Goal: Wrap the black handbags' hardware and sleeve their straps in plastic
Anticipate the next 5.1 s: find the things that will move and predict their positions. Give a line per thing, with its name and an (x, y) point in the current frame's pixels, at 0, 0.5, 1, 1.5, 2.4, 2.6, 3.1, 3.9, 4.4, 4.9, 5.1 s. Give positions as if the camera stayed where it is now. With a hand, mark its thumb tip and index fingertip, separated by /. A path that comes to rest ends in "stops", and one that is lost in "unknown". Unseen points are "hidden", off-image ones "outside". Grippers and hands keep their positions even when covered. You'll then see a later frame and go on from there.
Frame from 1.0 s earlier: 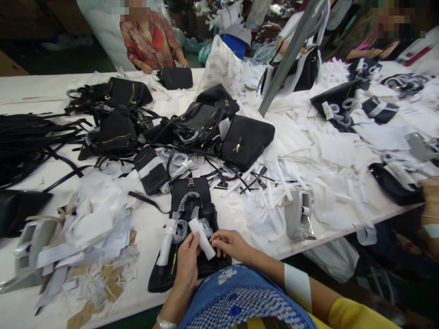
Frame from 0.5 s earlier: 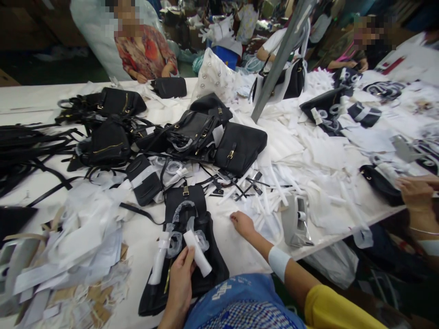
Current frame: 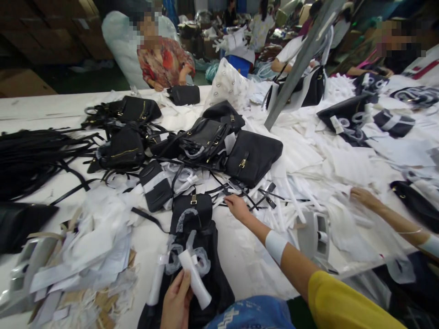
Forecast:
black backpack with wrapped straps: (190, 260) (191, 248) (190, 255) (191, 258) (188, 258) (189, 258) (185, 262) (184, 265) (184, 265) (186, 263) (187, 262)
white paper strap wrap: (195, 279) (205, 270) (205, 266) (206, 271) (207, 272) (211, 273) (205, 276) (210, 275) stops
brown cardboard strip: hidden hidden (209, 197) (218, 253) (212, 248) (215, 249) (210, 258) (199, 265) (195, 265) (214, 259) (216, 259)
left hand: (191, 270)/(193, 265) (200, 263)/(203, 257) (199, 262)/(202, 253) (201, 265)/(203, 255) (203, 268)/(204, 257) (205, 269)/(206, 258) (203, 270)/(204, 259) (208, 268)/(203, 259) (208, 267)/(198, 254) (208, 267)/(202, 258) (208, 267)/(202, 260)
right hand: (226, 200)/(223, 200) (203, 184)/(206, 181) (215, 201)/(215, 204) (224, 252)/(222, 255) (210, 255)/(210, 255) (212, 256)/(212, 257) (207, 265)/(205, 264) (208, 261)/(207, 264) (208, 260)/(207, 263) (212, 247)/(212, 260) (215, 250)/(213, 257)

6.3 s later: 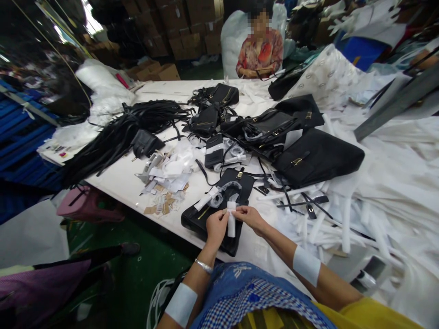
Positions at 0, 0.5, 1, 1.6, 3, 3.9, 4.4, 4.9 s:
right hand: (232, 213)/(234, 214) (228, 212)/(232, 213) (231, 213)/(232, 212) (235, 215)/(231, 213) (318, 302)/(324, 311) (228, 214)/(233, 222) (228, 216)/(234, 221) (234, 219)/(229, 216)

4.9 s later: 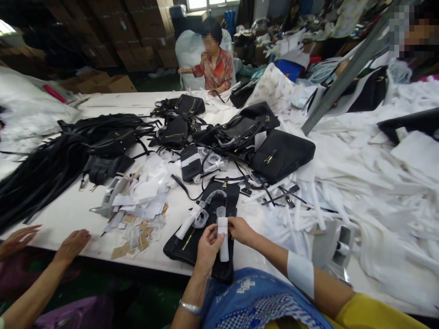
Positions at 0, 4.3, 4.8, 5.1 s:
black backpack with gold clasp and loose straps: (282, 155) (300, 120) (275, 161) (235, 223)
left hand: (224, 232)/(218, 224) (299, 202)/(284, 187) (199, 318)/(194, 255) unknown

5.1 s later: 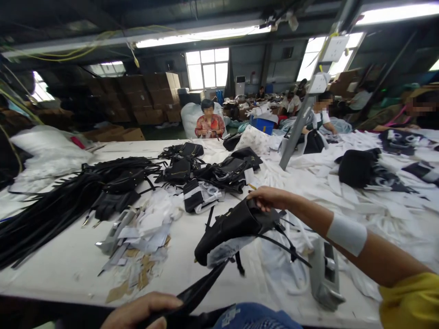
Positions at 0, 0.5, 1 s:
black backpack with gold clasp and loose straps: (233, 230) (222, 227) (202, 231)
right hand: (247, 199)/(254, 204) (245, 219)/(244, 213) (226, 232)/(230, 231)

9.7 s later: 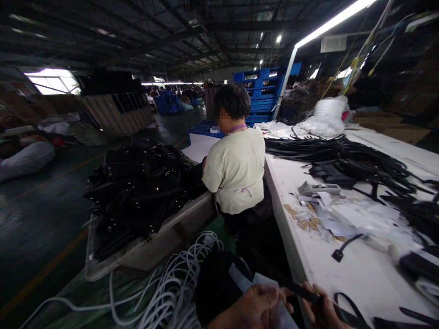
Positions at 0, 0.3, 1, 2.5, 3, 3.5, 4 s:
translucent plastic sleeve: (266, 294) (261, 287) (280, 295) (302, 292) (288, 270) (292, 269) (290, 265)
left hand: (274, 285)/(285, 293) (257, 255)/(263, 258) (268, 268)/(271, 265) (310, 299)/(306, 295) (293, 272)/(288, 268) (294, 272)/(291, 271) (292, 267)/(291, 267)

